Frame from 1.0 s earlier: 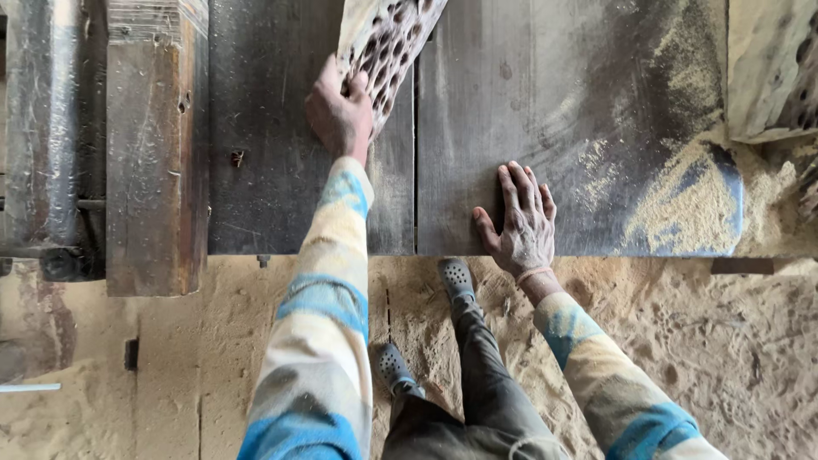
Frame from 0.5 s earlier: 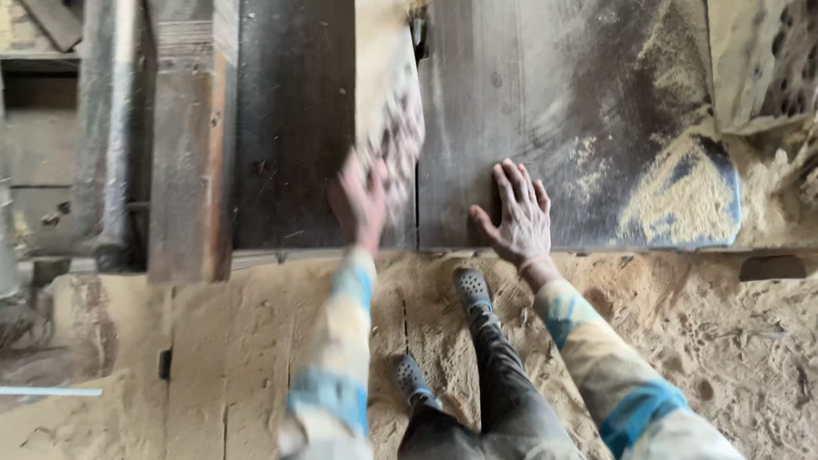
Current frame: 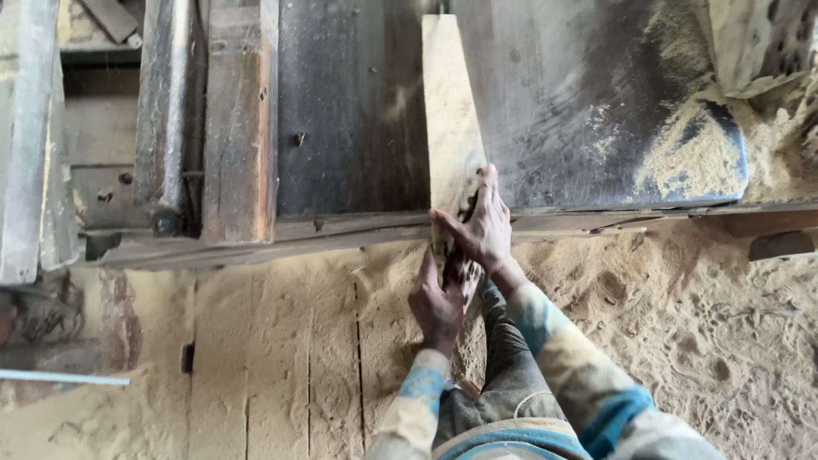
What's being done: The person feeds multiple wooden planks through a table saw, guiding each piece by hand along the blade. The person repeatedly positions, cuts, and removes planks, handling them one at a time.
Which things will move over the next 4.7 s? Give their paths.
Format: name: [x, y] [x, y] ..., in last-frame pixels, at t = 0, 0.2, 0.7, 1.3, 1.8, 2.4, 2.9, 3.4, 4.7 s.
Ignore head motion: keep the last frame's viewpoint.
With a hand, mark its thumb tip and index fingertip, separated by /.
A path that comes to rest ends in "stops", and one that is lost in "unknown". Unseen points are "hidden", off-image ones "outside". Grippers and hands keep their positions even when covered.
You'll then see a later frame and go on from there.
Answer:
narrow wooden plank with pitted edge: [454, 141] [450, 104] [442, 34] outside hidden hidden hidden hidden hidden
wide pale wooden plank: [759, 38] [759, 38] [759, 38] [752, 57] [704, 41] [611, 59] [452, 143] [447, 106] [482, 27]
left hand: [453, 266]/[428, 246] [448, 230]/[418, 215] [434, 110]/[411, 100] [481, 167]/[467, 158] [505, 189]/[494, 168] [507, 275]/[481, 239] [500, 321]/[452, 273] [481, 272]/[438, 217] [498, 207]/[444, 158]
right hand: [433, 214]/[496, 166] [444, 191]/[493, 145] [481, 198]/[495, 155] [712, 80]/[750, 50] [682, 47]/[722, 24] [556, 150]/[621, 100] [449, 290]/[498, 232] [446, 236]/[496, 183] [475, 132]/[514, 87]

